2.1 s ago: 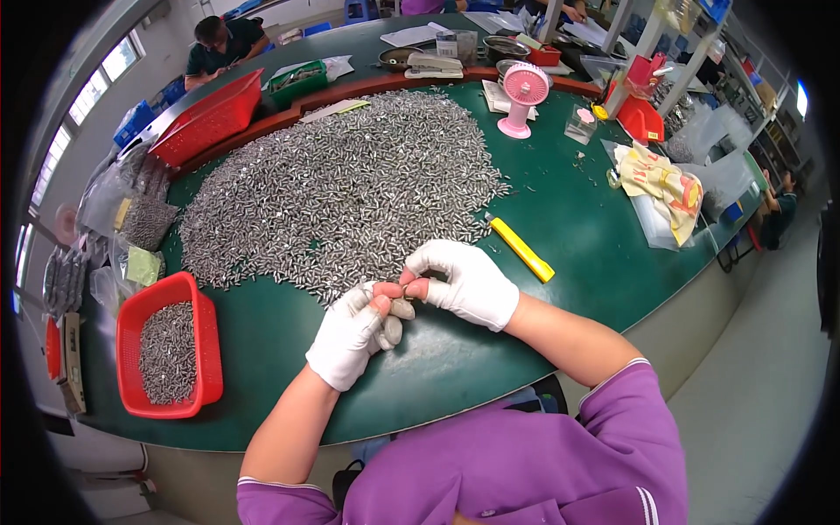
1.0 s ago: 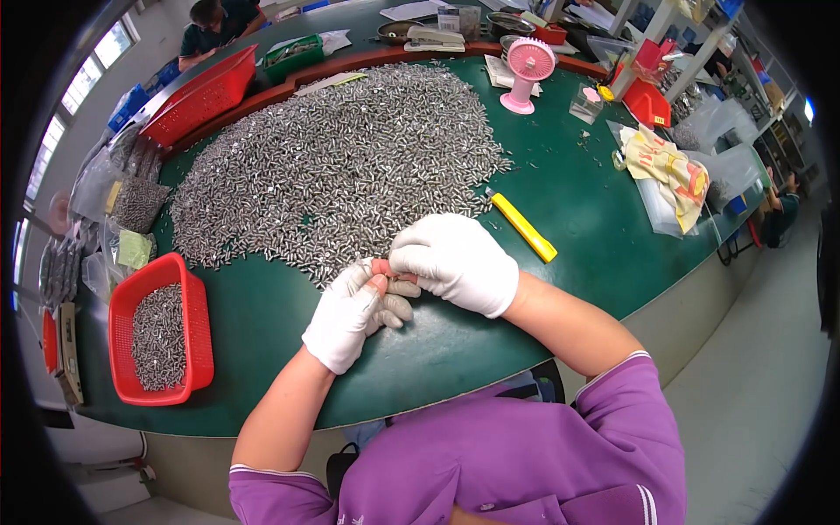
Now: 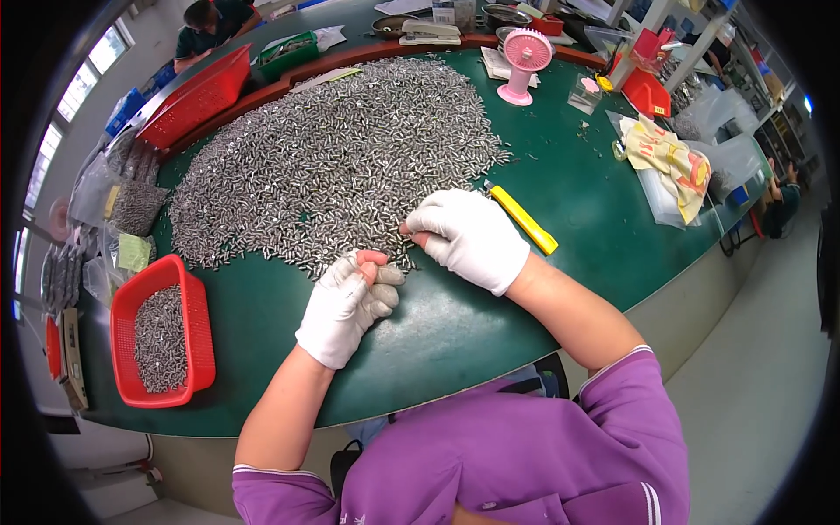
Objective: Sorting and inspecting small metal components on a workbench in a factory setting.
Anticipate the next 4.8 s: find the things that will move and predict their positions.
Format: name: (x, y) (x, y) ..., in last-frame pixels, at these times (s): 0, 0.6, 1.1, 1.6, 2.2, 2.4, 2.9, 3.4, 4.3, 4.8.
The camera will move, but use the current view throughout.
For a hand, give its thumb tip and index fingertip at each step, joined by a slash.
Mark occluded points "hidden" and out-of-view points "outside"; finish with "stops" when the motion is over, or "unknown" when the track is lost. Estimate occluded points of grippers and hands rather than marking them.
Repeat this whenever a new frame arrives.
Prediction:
handful of small metal pins: hidden hidden hidden hidden (365, 278) (367, 282) (369, 289) (369, 290) (369, 292) (376, 298)
left hand: (368, 263)/(380, 258) (366, 266)/(371, 265) (386, 273)/(399, 282) (376, 268)/(392, 276) (357, 261)/(371, 253) (359, 262)/(373, 259) (364, 265)/(379, 264) (396, 284)/(396, 275) (367, 264)/(384, 269) (378, 266)/(394, 280)
right hand: (419, 238)/(413, 230) (429, 258)/(433, 252) (404, 287)/(410, 268) (411, 245)/(404, 228) (414, 261)/(412, 256) (417, 259)/(418, 252) (420, 266)/(421, 259) (393, 271)/(398, 266) (415, 267)/(416, 255) (404, 262)/(399, 250)

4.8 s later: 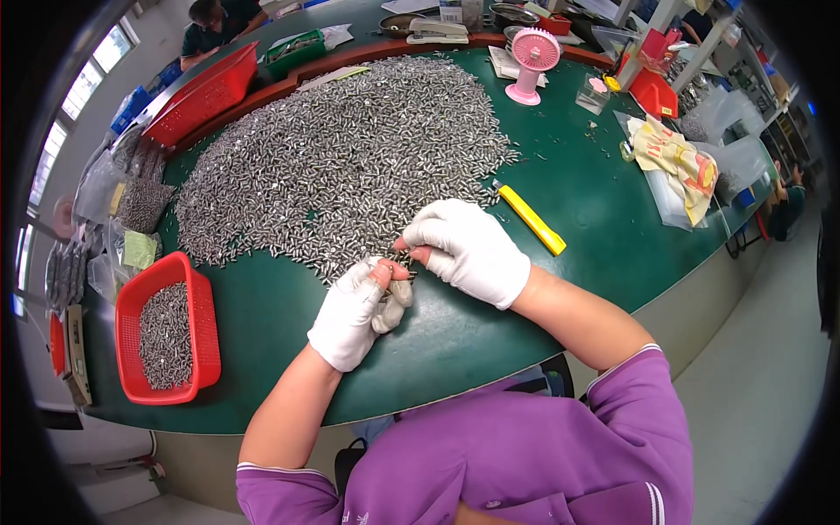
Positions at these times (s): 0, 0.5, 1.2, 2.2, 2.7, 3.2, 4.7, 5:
handful of small metal pins: (385, 297) (375, 283) (380, 295) (373, 287) stops
left hand: (387, 264)/(402, 279) (368, 254)/(388, 256) (384, 266)/(393, 271) (366, 254)/(386, 262) stops
right hand: (413, 260)/(408, 249) (421, 272)/(420, 261) (413, 257)/(413, 247) (422, 278)/(418, 273) (422, 287)/(422, 283) (417, 286)/(418, 275) (416, 264)/(414, 255) (418, 274)/(420, 266)

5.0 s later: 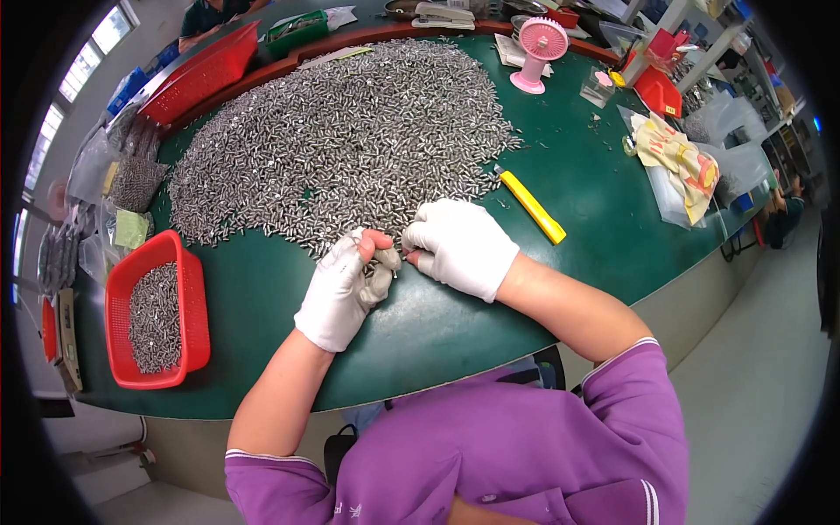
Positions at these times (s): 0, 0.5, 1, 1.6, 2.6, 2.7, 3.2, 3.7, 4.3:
left hand: (362, 233)/(382, 242) (371, 238)/(381, 243) (394, 253)/(397, 261) (358, 230)/(383, 241) (377, 244)/(389, 253) (361, 233)/(386, 247) (372, 244)/(381, 243) (375, 245)/(382, 250) (352, 232)/(367, 231)
right hand: (414, 257)/(417, 249) (411, 261)/(414, 250) (409, 253)/(405, 238) (413, 248)/(410, 237) (409, 242)/(408, 231) (412, 241)/(410, 232) (403, 247)/(407, 234) (404, 250)/(403, 236) (407, 261)/(404, 249)

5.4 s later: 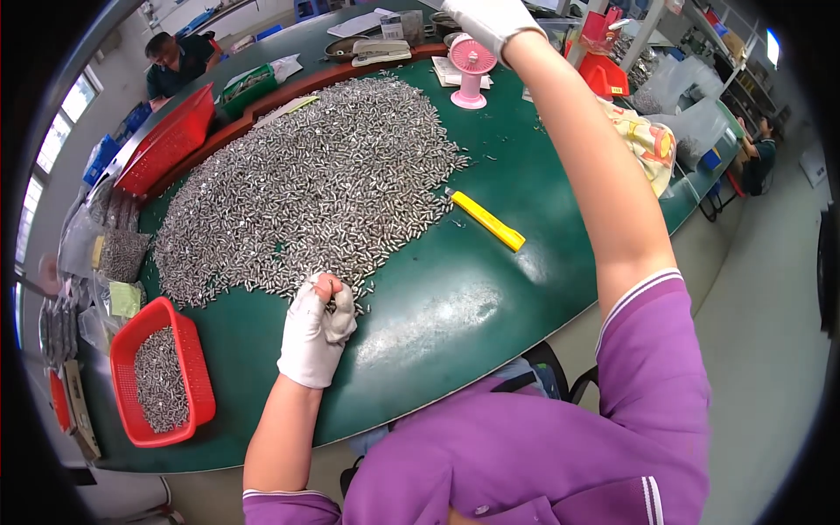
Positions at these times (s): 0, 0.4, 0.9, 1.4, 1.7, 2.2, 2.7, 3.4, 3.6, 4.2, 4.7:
handful of small metal pins: (331, 306) (325, 314) (324, 313) (338, 321) (347, 327) (332, 314) (332, 315) (340, 320) (342, 325) (350, 320) (345, 318)
small silver metal pin: hidden hidden hidden hidden hidden hidden hidden (356, 282) (355, 287) (356, 303) hidden
left hand: (322, 275)/(332, 291) (321, 284)/(327, 296) (312, 284)/(329, 296) (352, 295)/(358, 310) (340, 297)/(355, 312) (323, 289)/(333, 294) (325, 289)/(334, 293) (334, 292)/(345, 301) (337, 294)/(346, 304) (343, 300)/(353, 298) (356, 301)/(359, 307)
right hand: (464, 16)/outside (385, 5)/outside (337, 185)/(322, 157) (362, 304)/(358, 289) (364, 287)/(363, 274) (372, 294)/(368, 281) (371, 293)/(373, 282) (368, 284)/(360, 271) (369, 291)/(360, 277) (367, 309)/(358, 293) (366, 305)/(355, 295)

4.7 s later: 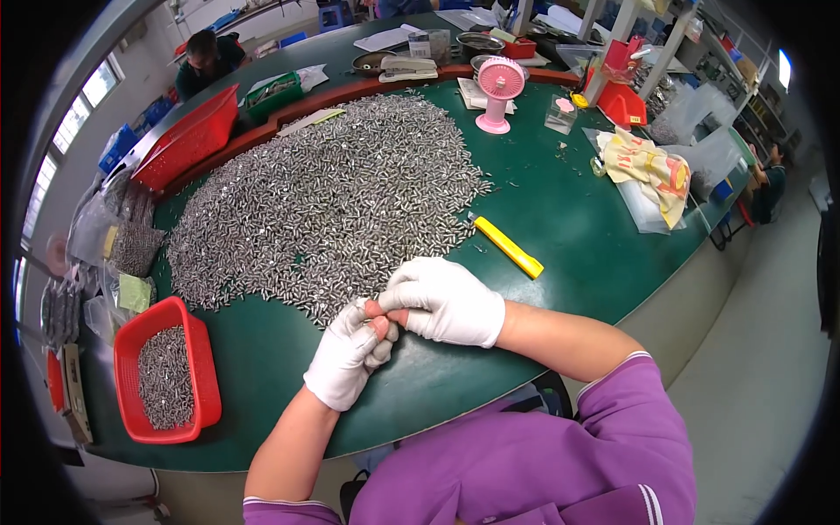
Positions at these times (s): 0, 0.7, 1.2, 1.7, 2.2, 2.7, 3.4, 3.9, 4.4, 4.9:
handful of small metal pins: (370, 332) (363, 329) (355, 323) (362, 327) (366, 326) (370, 326) (365, 324) (362, 322) hidden hidden
left hand: (383, 316)/(385, 321) (358, 305)/(369, 311) (343, 296)/(358, 303) (348, 299)/(368, 308) (382, 313)/(387, 321) (362, 307)/(376, 309) (387, 316)/(389, 319) (342, 294)/(372, 305) (377, 312)/(381, 305) (388, 317)/(385, 315)
right hand: (393, 320)/(382, 309) (408, 294)/(401, 287) (403, 297)/(399, 288) (402, 289)/(402, 282) (395, 309)/(388, 300) (413, 280)/(412, 271) (395, 313)/(388, 301) (407, 277)/(403, 269) (392, 312)/(390, 295) (397, 320)/(392, 302)

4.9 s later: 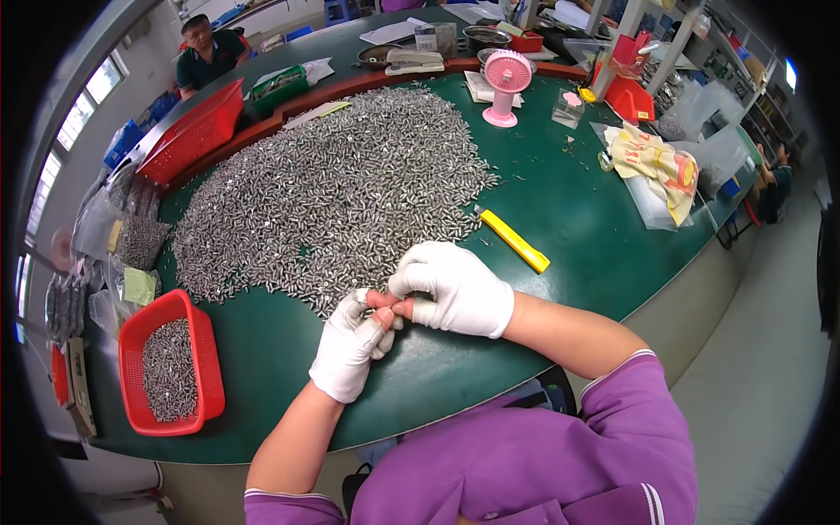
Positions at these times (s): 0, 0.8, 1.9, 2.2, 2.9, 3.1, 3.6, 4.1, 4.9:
left hand: (393, 310)/(390, 308) (367, 299)/(381, 316) (382, 303)/(385, 300) (387, 307)/(387, 308) (364, 296)/(380, 311) (363, 296)/(378, 312) (363, 297)/(379, 298) (383, 303)/(389, 297) (369, 296)/(379, 298)
right hand: (402, 313)/(397, 295) (415, 256)/(420, 250) (395, 313)/(392, 294) (399, 313)/(394, 295) (410, 258)/(412, 247) (414, 250)/(417, 240) (415, 272)/(419, 265) (393, 305)/(394, 294) (411, 265)/(410, 259)

